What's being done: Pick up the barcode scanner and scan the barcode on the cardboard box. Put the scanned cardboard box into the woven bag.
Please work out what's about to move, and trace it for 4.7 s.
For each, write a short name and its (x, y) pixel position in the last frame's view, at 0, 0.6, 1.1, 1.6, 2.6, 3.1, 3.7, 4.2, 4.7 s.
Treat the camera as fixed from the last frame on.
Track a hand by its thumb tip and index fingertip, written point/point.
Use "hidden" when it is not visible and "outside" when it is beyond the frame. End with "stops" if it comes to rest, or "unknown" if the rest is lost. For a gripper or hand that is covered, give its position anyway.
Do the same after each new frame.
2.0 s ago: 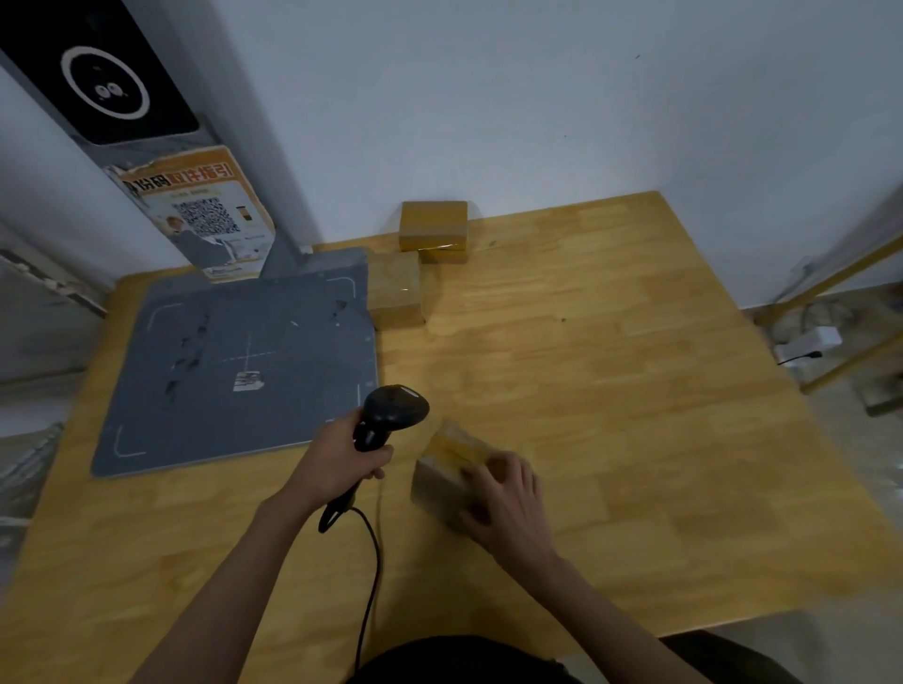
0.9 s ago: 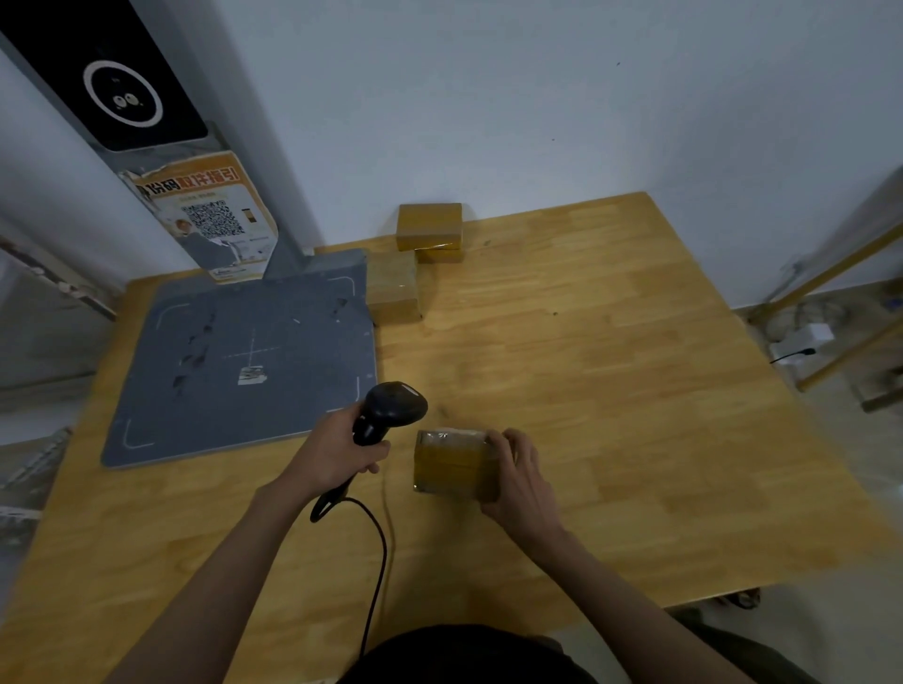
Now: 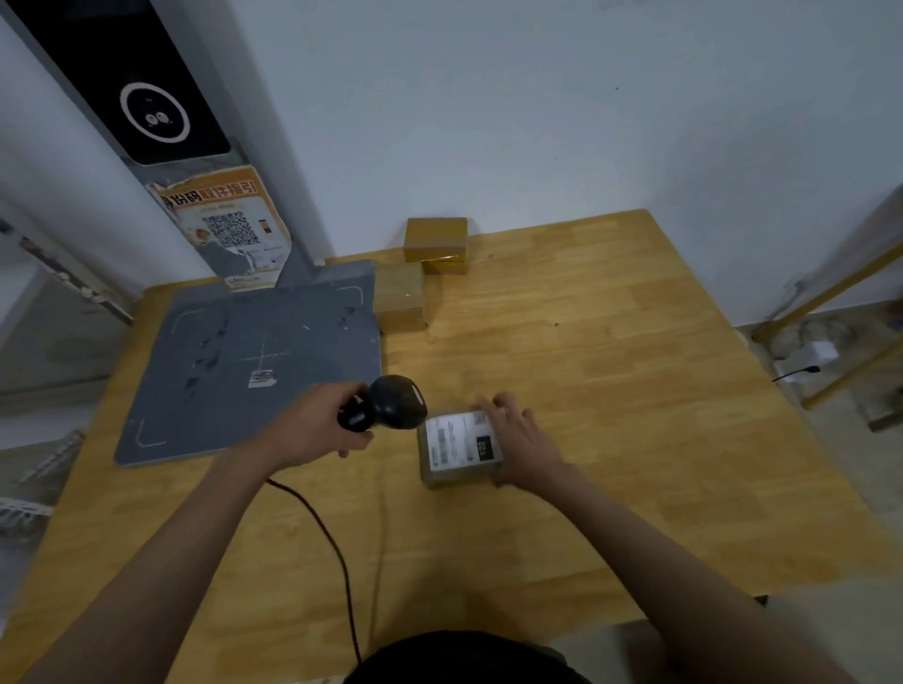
black handheld barcode scanner: (381, 406) (341, 345) (318, 359) (307, 371) outside outside outside outside outside
taped cardboard box with 122 label: (460, 447) (433, 343) (423, 340) (422, 344) outside outside outside outside outside
left hand: (369, 438)/(378, 412) (319, 384)/(326, 361) (289, 396)/(302, 377) (274, 409)/(284, 392) outside outside outside outside outside
right hand: (492, 483)/(480, 398) (472, 378)/(449, 285) (462, 374)/(440, 279) (451, 380)/(439, 288) outside outside outside outside outside

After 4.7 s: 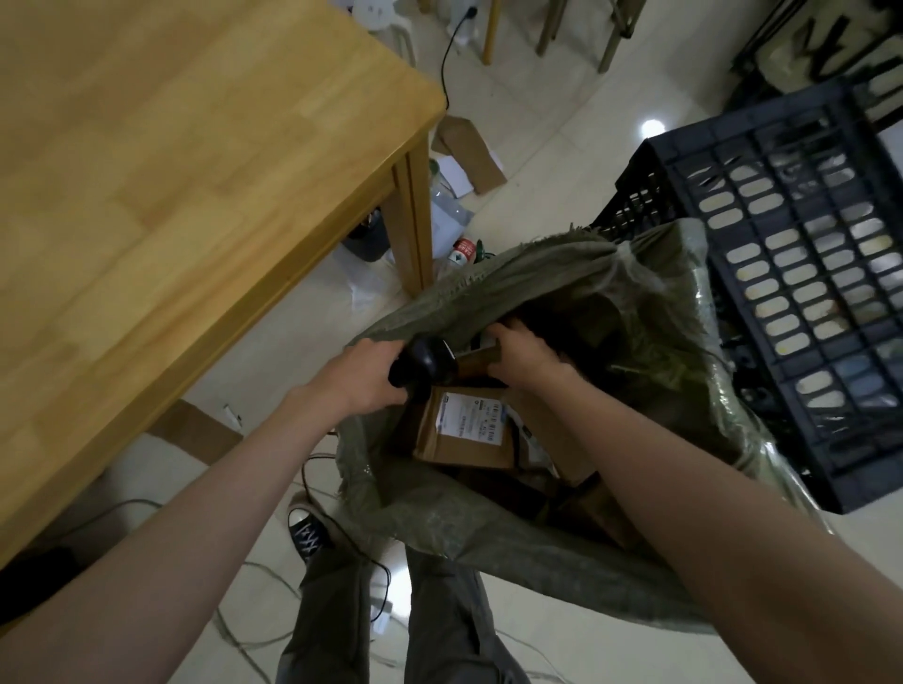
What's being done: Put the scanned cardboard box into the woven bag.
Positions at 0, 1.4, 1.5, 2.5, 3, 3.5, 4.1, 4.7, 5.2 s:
black handheld barcode scanner: (418, 364) outside outside outside outside outside outside outside outside
left hand: (402, 393)/(405, 375) outside outside outside outside outside outside outside outside
right hand: (490, 366)/(486, 334) outside outside outside outside outside outside outside outside

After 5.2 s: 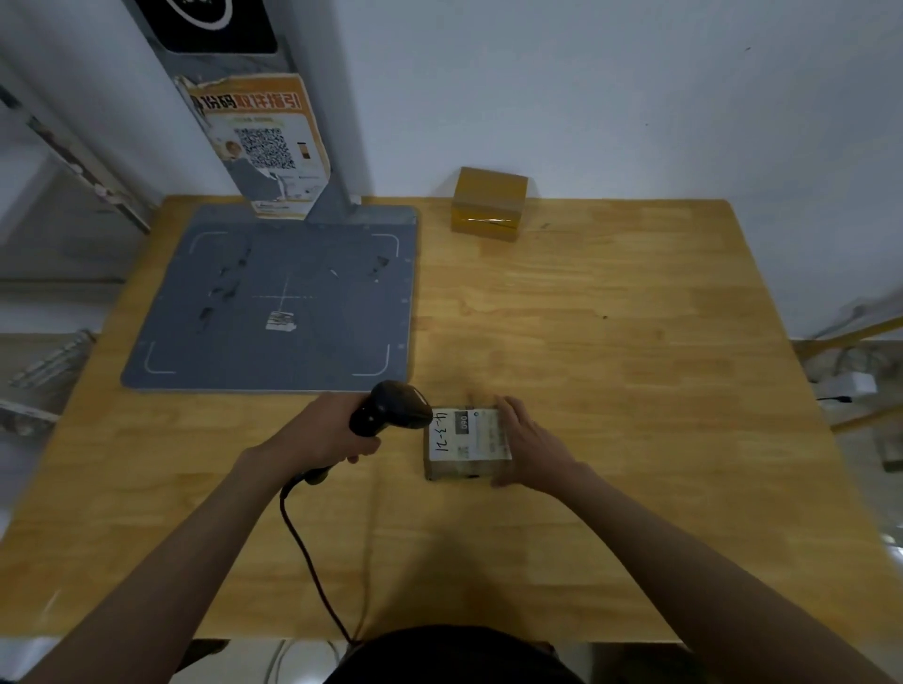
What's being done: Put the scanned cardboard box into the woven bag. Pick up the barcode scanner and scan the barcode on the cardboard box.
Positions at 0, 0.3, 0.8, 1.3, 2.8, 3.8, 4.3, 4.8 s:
black handheld barcode scanner: (382, 412) (405, 432) (446, 469) (439, 480) (435, 518) outside outside outside
small cardboard box with handwritten label: (467, 441) (463, 480) (469, 501) (470, 503) (462, 545) outside outside outside
left hand: (373, 446)/(381, 429) (389, 467)/(405, 441) (429, 498)/(440, 482) (413, 506)/(431, 488) (412, 547)/(420, 531) outside outside outside
right hand: (492, 486)/(498, 395) (496, 513)/(489, 419) (500, 525)/(493, 430) (501, 526)/(493, 435) (495, 565)/(493, 464) outside outside outside

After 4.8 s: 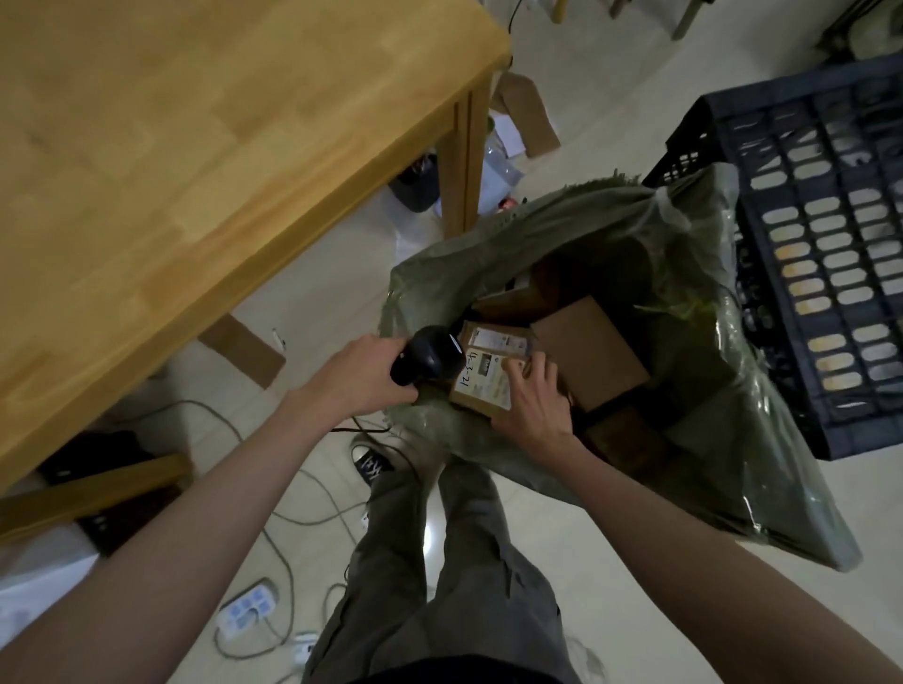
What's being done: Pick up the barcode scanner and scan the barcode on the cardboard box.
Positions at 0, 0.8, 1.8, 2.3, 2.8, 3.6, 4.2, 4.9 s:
black handheld barcode scanner: (425, 357) (417, 369) (160, 307) outside outside outside outside outside
small cardboard box with handwritten label: (487, 384) (482, 419) (451, 431) (451, 431) hidden hidden hidden hidden
left hand: (411, 392)/(404, 375) (408, 400)/(400, 386) (154, 359)/(143, 336) outside outside outside outside outside
right hand: (493, 417)/(508, 363) (515, 448)/(504, 398) (348, 335)/(335, 275) (39, 211)/(8, 133) outside outside outside outside

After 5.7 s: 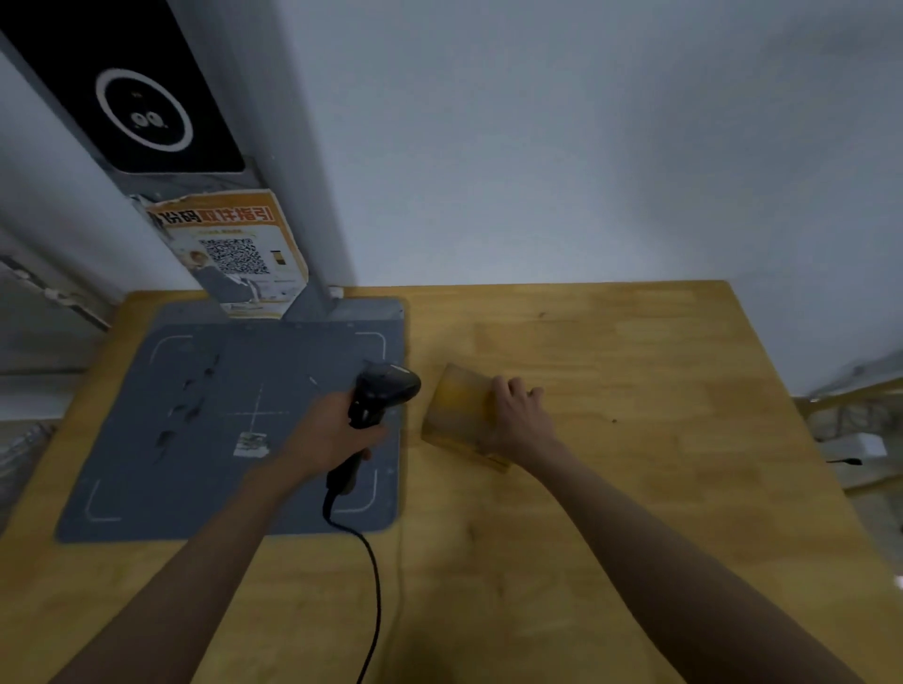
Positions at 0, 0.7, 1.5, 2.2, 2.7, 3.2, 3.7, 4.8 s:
black handheld barcode scanner: (374, 398) (451, 635) (474, 672) (471, 675) outside outside outside outside
cardboard box with yellow-brown tape: (468, 415) (539, 651) outside outside outside outside outside outside
left hand: (380, 434)/(374, 424) (463, 683)/(453, 659) outside outside outside outside outside outside
right hand: (477, 453)/(498, 386) outside/(572, 601) outside/(614, 680) outside outside/(576, 640) outside/(615, 608) outside/(657, 632) outside

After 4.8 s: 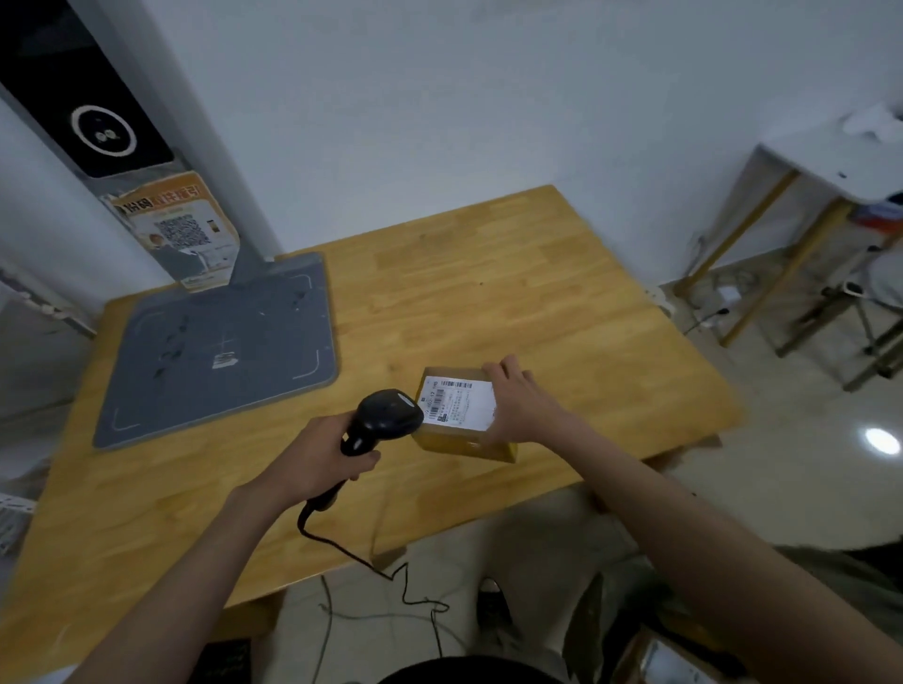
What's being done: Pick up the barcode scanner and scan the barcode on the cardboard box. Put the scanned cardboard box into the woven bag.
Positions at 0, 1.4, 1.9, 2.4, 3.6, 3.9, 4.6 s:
black handheld barcode scanner: (374, 424) outside (761, 671) (700, 623) (337, 535) (293, 505) (159, 502)
cardboard box with yellow-brown tape: (463, 412) outside outside outside outside hidden hidden
left hand: (377, 456)/(379, 434) outside outside (700, 670)/(695, 640) (349, 581)/(326, 531) (313, 550)/(285, 515) (180, 543)/(151, 530)
right hand: (473, 439)/(486, 371) outside outside/(860, 677) outside/(825, 675) (315, 562)/(326, 565) (270, 527)/(289, 515) (140, 516)/(157, 508)

